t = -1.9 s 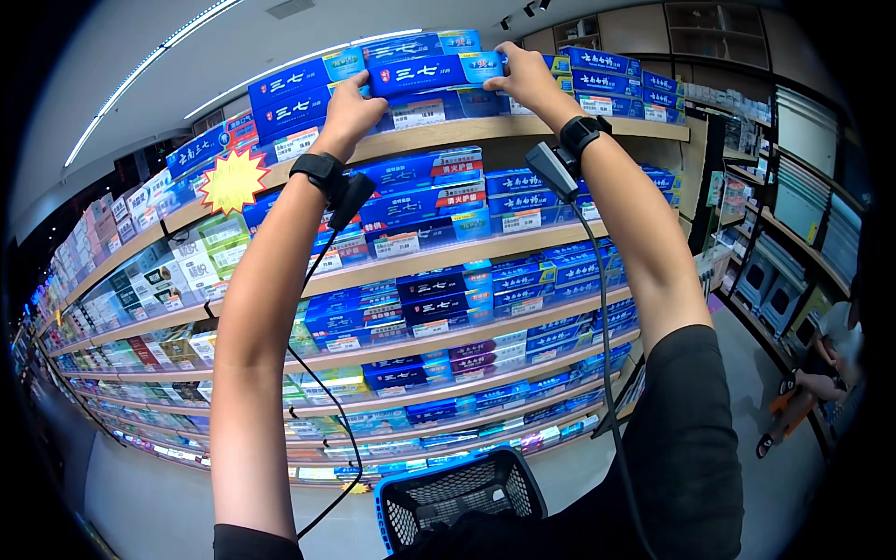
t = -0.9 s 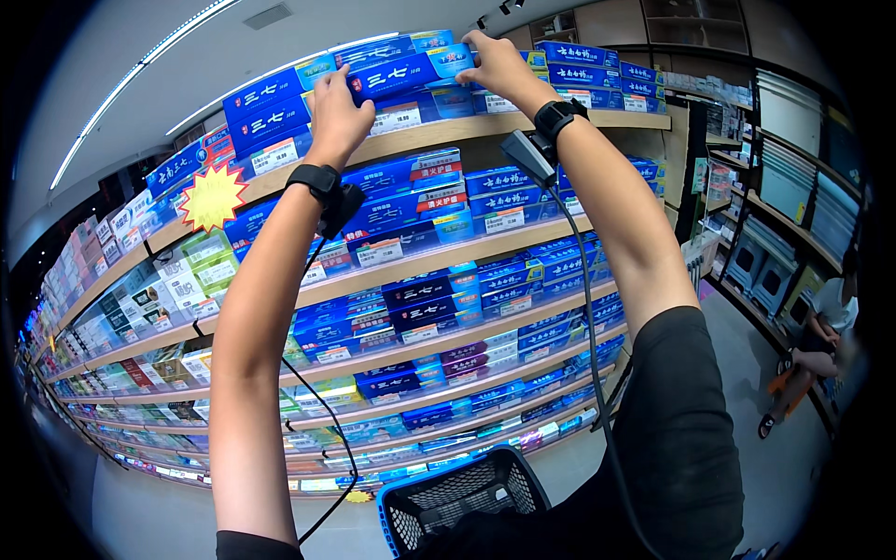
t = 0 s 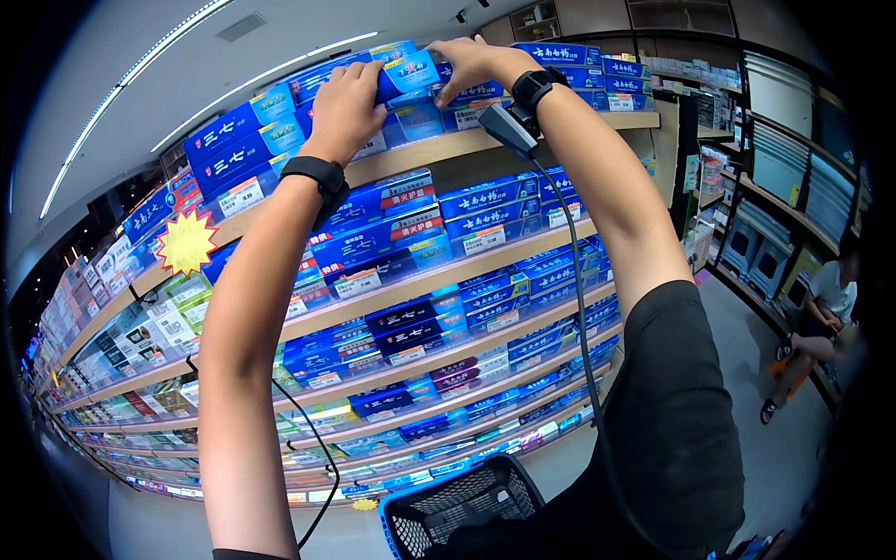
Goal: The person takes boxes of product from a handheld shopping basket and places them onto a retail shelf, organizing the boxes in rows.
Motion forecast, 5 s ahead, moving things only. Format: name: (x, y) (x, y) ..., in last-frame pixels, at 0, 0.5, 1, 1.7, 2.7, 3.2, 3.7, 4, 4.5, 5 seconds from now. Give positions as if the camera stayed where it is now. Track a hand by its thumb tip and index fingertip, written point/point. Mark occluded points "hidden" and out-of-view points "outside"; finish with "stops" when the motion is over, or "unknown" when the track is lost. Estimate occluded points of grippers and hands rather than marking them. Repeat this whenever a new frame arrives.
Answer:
blue 三七 toothpaste box: (375, 84) (365, 84) (365, 93) (369, 82) (367, 98) stops
left hand: (377, 102)/(381, 62) (366, 99)/(372, 60) (375, 103)/(376, 71) (382, 90)/(371, 64) (375, 109)/(377, 72) stops
right hand: (443, 103)/(432, 49) (444, 91)/(434, 58) (458, 88)/(441, 66) (457, 77)/(441, 52) (451, 92)/(443, 73) (438, 95)/(441, 72) (425, 103)/(438, 72) (426, 108)/(437, 73) (422, 108)/(431, 80) (426, 104)/(430, 59)

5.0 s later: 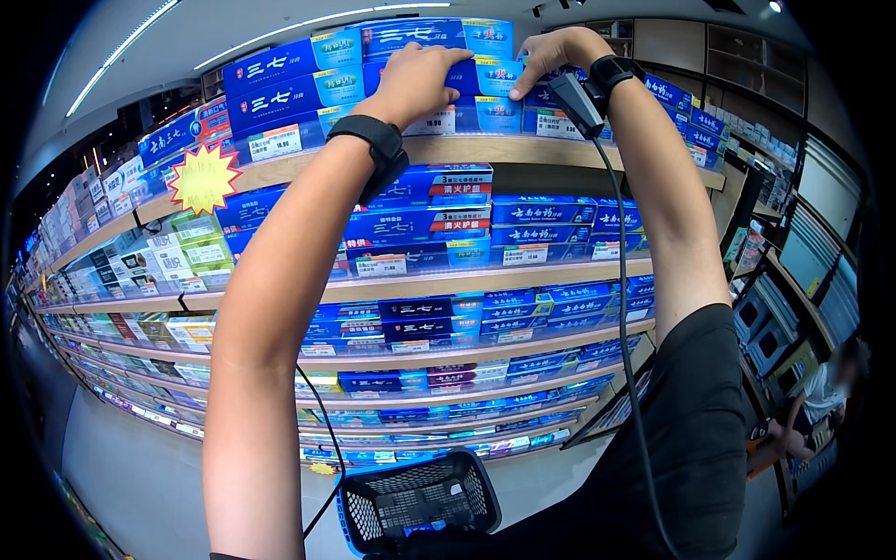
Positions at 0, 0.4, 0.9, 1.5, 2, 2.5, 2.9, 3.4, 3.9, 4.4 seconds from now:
blue 三七 toothpaste box: (424, 528) (424, 528) (424, 528) (424, 528) (424, 528) (424, 528) (424, 528) (420, 518) (417, 515) (433, 489)
left hand: (452, 92)/(469, 54) (444, 110)/(455, 59) (448, 134)/(434, 77) (448, 139)/(433, 83) (449, 143)/(435, 90) (444, 374)/(462, 344) (418, 495)/(426, 486) (407, 510)/(403, 514) (406, 517)/(406, 517) (419, 501)/(418, 495)
right hand: (519, 104)/(530, 55) (516, 107)/(527, 68) (515, 109)/(529, 68) (522, 92)/(524, 67) (528, 90)/(526, 51) (489, 372)/(479, 370) (462, 483)/(465, 481) (435, 503)/(438, 506) (424, 504)/(432, 507) (446, 478)/(451, 474)

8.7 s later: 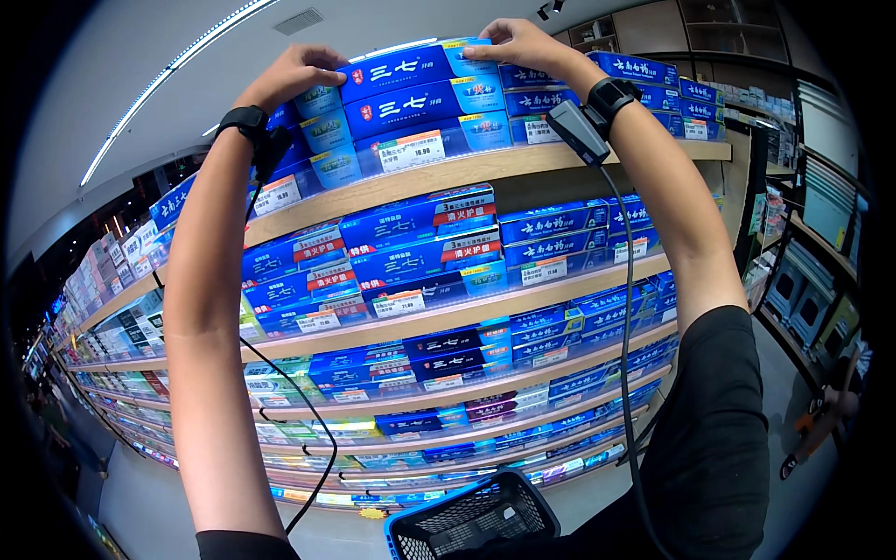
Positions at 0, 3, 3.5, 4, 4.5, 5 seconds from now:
left hand: (341, 80)/(344, 63) outside/(284, 552) (211, 397)/(204, 375) (220, 342)/(211, 310) (224, 335)/(212, 302) (222, 330)/(210, 301)

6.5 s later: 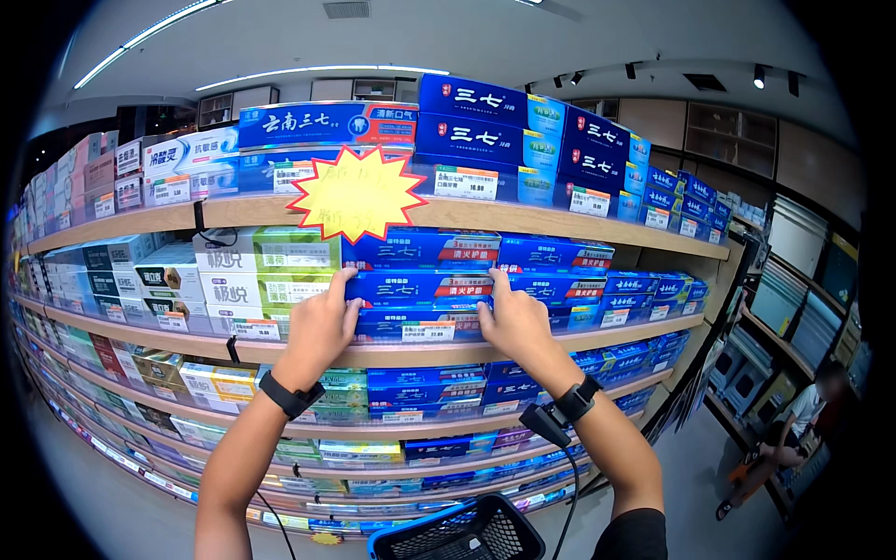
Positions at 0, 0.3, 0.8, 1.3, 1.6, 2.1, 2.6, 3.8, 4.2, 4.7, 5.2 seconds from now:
left hand: (356, 302)/(351, 272) (354, 295)/(352, 272) (349, 288)/(347, 275) (353, 282)/(350, 273) (353, 281)/(349, 272) (352, 282)/(348, 270) (346, 283)/(334, 246) (323, 276)/(293, 240) (321, 272)/(294, 248) (320, 263)/(297, 240) (319, 261)/(298, 255)
right hand: (484, 305)/(497, 270) (487, 298)/(497, 274) (486, 299)/(496, 276) (487, 302)/(500, 278) (487, 301)/(498, 277) (487, 303)/(500, 275) (432, 280)/(444, 237) (395, 282)/(416, 224) stops

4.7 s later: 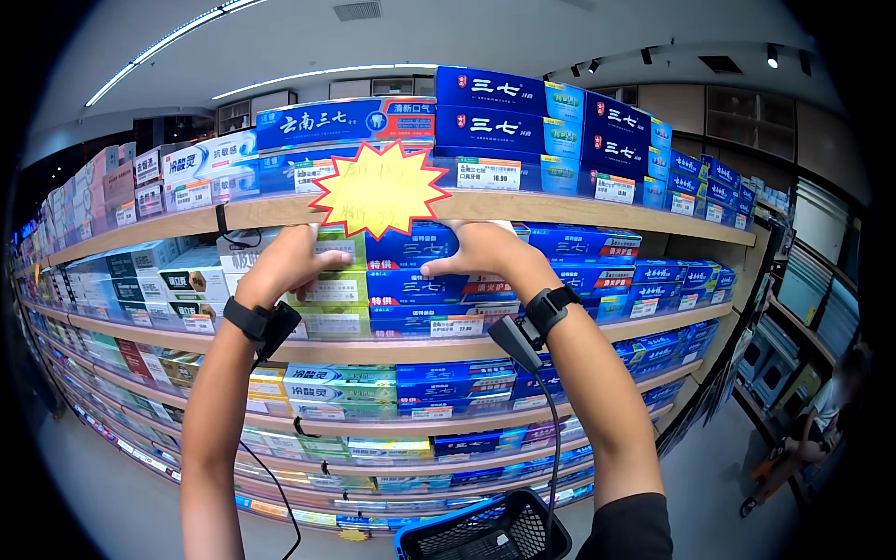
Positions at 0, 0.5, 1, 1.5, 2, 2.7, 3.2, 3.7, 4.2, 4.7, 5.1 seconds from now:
blue toothpaste box with red label: (585, 244) (585, 244) (585, 244) (585, 244) (585, 244) (603, 243) (601, 242) (604, 243) (606, 247) (596, 247) (595, 247)
left hand: (346, 258)/(322, 237) (344, 257)/(323, 252) (338, 261)/(308, 256) (348, 263)/(323, 235) (378, 271)/(349, 226) (540, 287)/(552, 251) (579, 254)/(554, 227) (574, 251)/(561, 223) (578, 254)/(561, 230) (574, 252)/(555, 232) (572, 250)/(557, 232)
right hand: (424, 277)/(439, 217) (424, 278)/(439, 222) (416, 281)/(432, 218) (422, 271)/(443, 213) (526, 295)/(532, 259) (580, 277)/(587, 230) (586, 271)/(588, 236) (592, 269)/(593, 229) (624, 273)/(633, 244) (648, 273)/(643, 233) (648, 272)/(644, 232)

